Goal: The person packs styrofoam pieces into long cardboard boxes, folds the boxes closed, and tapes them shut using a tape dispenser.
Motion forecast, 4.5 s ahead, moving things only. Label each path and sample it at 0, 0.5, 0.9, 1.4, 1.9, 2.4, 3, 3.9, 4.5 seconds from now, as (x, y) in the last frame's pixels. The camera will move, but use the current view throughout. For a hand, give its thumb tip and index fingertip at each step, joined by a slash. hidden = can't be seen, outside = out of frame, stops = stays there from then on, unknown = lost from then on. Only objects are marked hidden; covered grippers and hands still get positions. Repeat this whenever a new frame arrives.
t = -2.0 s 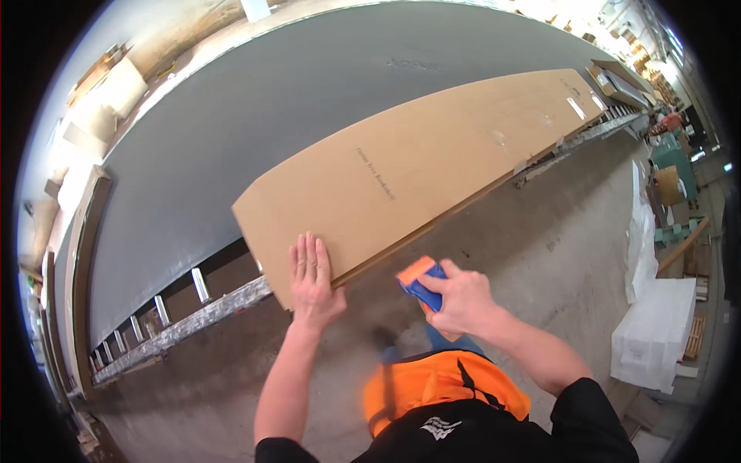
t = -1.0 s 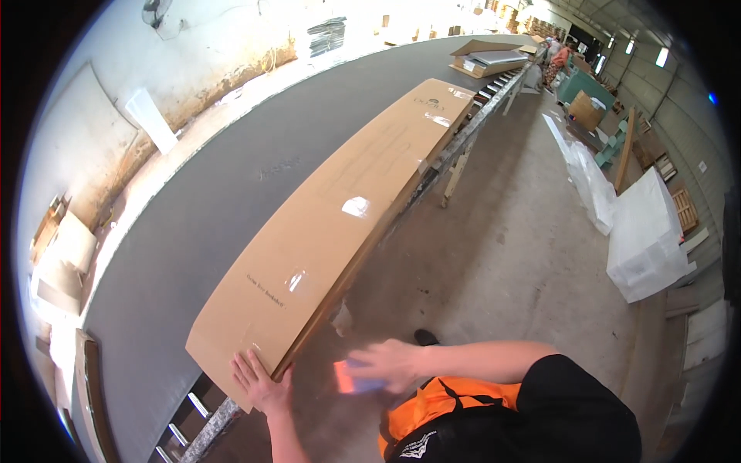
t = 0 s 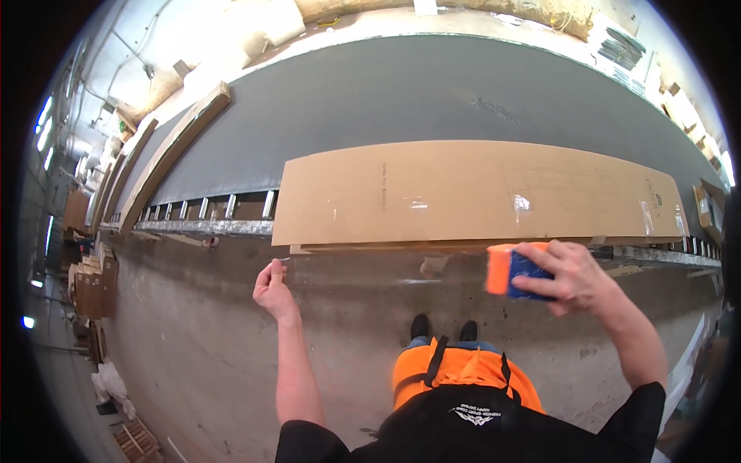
long closed DOZILY cardboard box: (527, 194) (527, 194) (527, 194) (526, 201) (512, 203) (495, 191) (516, 172) (523, 179) (485, 185)
orange and blue tape dispenser: (520, 271) (493, 250) (486, 251) (483, 251) (471, 252) (621, 247) (665, 243) (684, 247) (688, 295)
left hand: (282, 258)/(285, 258) (295, 240)/(291, 238) (288, 245)/(280, 244) (357, 258)/(355, 209) (406, 265)/(403, 208) (466, 259)/(474, 203) (540, 251)/(559, 203) (636, 248)/(642, 215) (653, 242)/(660, 209)
right hand: (551, 298)/(521, 286) (523, 276)/(493, 260) (517, 282)/(484, 260) (514, 280)/(482, 259) (457, 278)/(456, 261) (624, 272)/(615, 257) (664, 261)/(661, 252) (682, 263)/(680, 252) (679, 305)/(676, 298)

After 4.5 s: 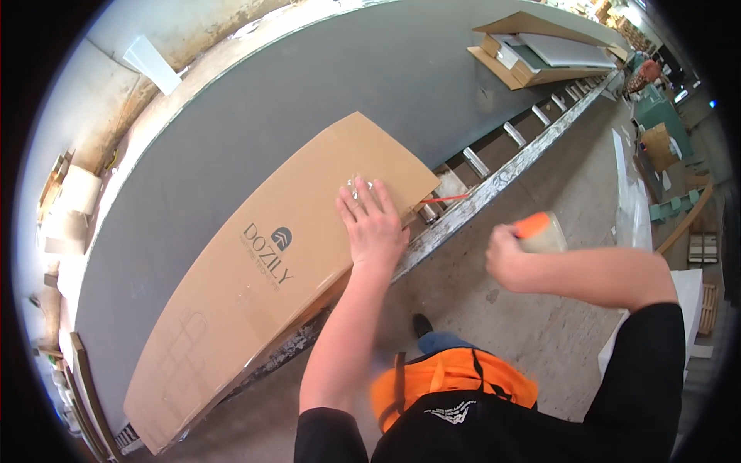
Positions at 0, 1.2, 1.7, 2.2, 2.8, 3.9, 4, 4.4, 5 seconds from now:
long closed DOZILY cardboard box: (208, 324) (179, 347) (132, 288) (133, 291) (147, 281) (137, 334) (141, 341) (134, 381) (126, 378)
orange and blue tape dispenser: (533, 235) (289, 271) (207, 332) (185, 412) stops
left hand: (402, 228)/(374, 182) (177, 377)/(184, 410) (148, 302)/(143, 330) (167, 322)/(156, 335) (103, 318)/(106, 326) (268, 457)/(231, 446) outside/(235, 454) outside outside/(232, 461)
right hand: (521, 265)/(513, 253) (379, 222)/(373, 220) (279, 272)/(280, 265) (247, 207)/(256, 192) (310, 208)/(326, 184) (265, 371)/(275, 338) (275, 405)/(282, 366) (291, 454)/(263, 443) (293, 418)/(278, 408)

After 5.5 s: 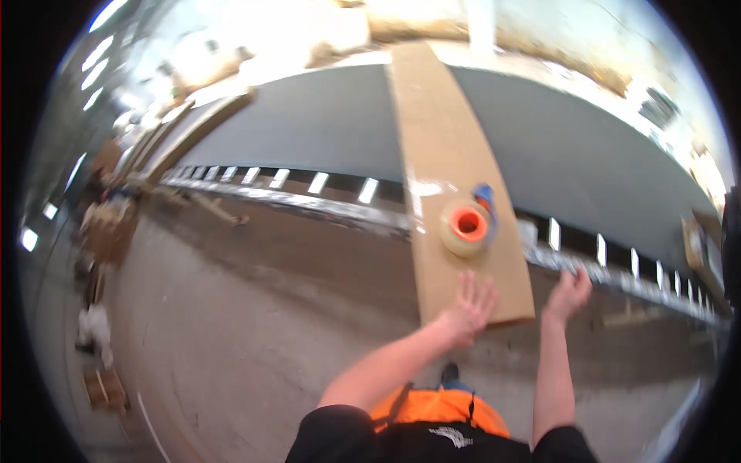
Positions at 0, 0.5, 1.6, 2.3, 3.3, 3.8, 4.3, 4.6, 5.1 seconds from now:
long closed DOZILY cardboard box: (440, 145) (427, 147) (406, 144) (398, 146) (359, 140) (363, 141) (381, 145) (381, 137) (386, 148)
orange and blue tape dispenser: (469, 223) (469, 223) (469, 223) (503, 250) (444, 334) (415, 333) (505, 315) (444, 363) (393, 331)
left hand: (467, 332)/(491, 290) (464, 325)/(482, 287) (461, 319)/(475, 290) (448, 310)/(465, 283) (395, 320)/(388, 284) (392, 316)/(382, 280) (369, 313)/(356, 278) (356, 311)/(345, 276) (447, 297)/(446, 289)
right hand: (565, 273)/(574, 271) (509, 314)/(498, 291) (519, 303)/(523, 297) (506, 252)/(513, 208) (442, 342)/(447, 307) (405, 355)/(411, 335) (512, 333)/(505, 300) (453, 365)/(454, 331) (392, 343)/(417, 319)

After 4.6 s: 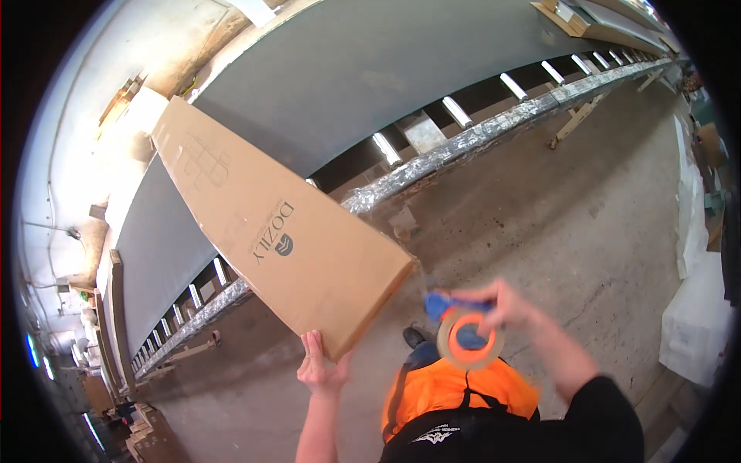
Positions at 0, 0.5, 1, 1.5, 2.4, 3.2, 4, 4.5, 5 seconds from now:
long closed DOZILY cardboard box: (226, 185) (237, 191) (241, 210) (246, 228) (250, 244) (192, 224) (230, 198) (388, 135) (366, 149)
orange and blue tape dispenser: (465, 330) (396, 338) (306, 387) (290, 351) (354, 379) (355, 340) (506, 352) (503, 387) (492, 351)
left hand: (351, 348)/(311, 332) (416, 265)/(409, 257) (407, 257)/(410, 248) (397, 255)/(397, 248) (369, 248)/(376, 220) (360, 276)/(355, 239) (351, 264)/(344, 257) (415, 203)/(426, 159) (458, 194)/(459, 125)
right hand: (475, 327)/(449, 294) (404, 351)/(407, 309) (303, 401)/(323, 379) (288, 366)/(295, 342) (357, 386)/(357, 358) (364, 367)/(353, 343) (502, 369)/(500, 342) (501, 393)/(519, 377) (484, 369)/(503, 345)

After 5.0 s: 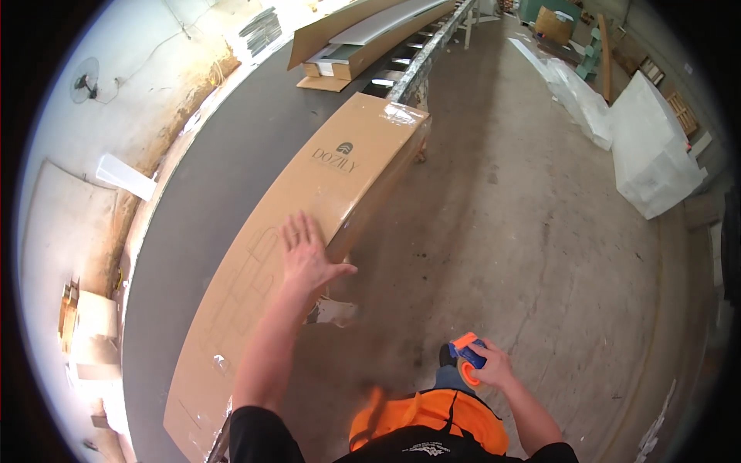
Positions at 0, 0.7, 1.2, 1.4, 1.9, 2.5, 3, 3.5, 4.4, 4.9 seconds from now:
long closed DOZILY cardboard box: (255, 284) (254, 282) (262, 285) (262, 279) (256, 275) (239, 293) (236, 280) (241, 281) (231, 324) (230, 324)
orange and blue tape dispenser: (469, 357) (371, 193) (377, 218) (399, 229) (405, 253) (437, 263) (342, 168) (385, 216) (340, 336) (382, 344)
left hand: (340, 270)/(305, 221) (343, 260)/(321, 220) (351, 261)/(331, 226) (349, 265)/(329, 230) (332, 268)/(307, 228) (305, 302)/(285, 267) (293, 303)/(282, 269) (293, 306)/(283, 270) (281, 346)/(258, 320) (305, 308)/(264, 283)
right hand: (474, 374)/(474, 346) (383, 198)/(366, 171) (389, 222)/(376, 209) (412, 239)/(391, 218) (419, 275)/(402, 246) (431, 264)/(428, 258) (354, 175)/(352, 166) (392, 237)/(385, 225) (341, 344)/(334, 327) (387, 358)/(386, 344)

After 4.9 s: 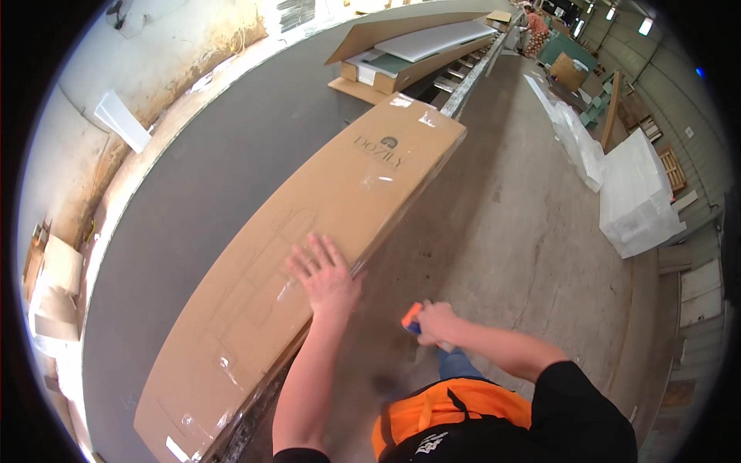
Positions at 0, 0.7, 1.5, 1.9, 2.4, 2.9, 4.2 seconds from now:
long closed DOZILY cardboard box: (266, 284) (270, 285) (213, 299) (170, 301) (154, 324) (153, 333) (185, 418)
orange and blue tape dispenser: (419, 323) (433, 180) (233, 197) (154, 342) (165, 392) stops
left hand: (364, 274)/(322, 240) (263, 377)/(239, 377) (171, 424)/(178, 428) outside outside outside outside
right hand: (427, 336)/(423, 323) (456, 191)/(430, 179) (254, 202)/(246, 184) (164, 342)/(169, 329) (251, 434)/(239, 392) outside/(278, 443) outside

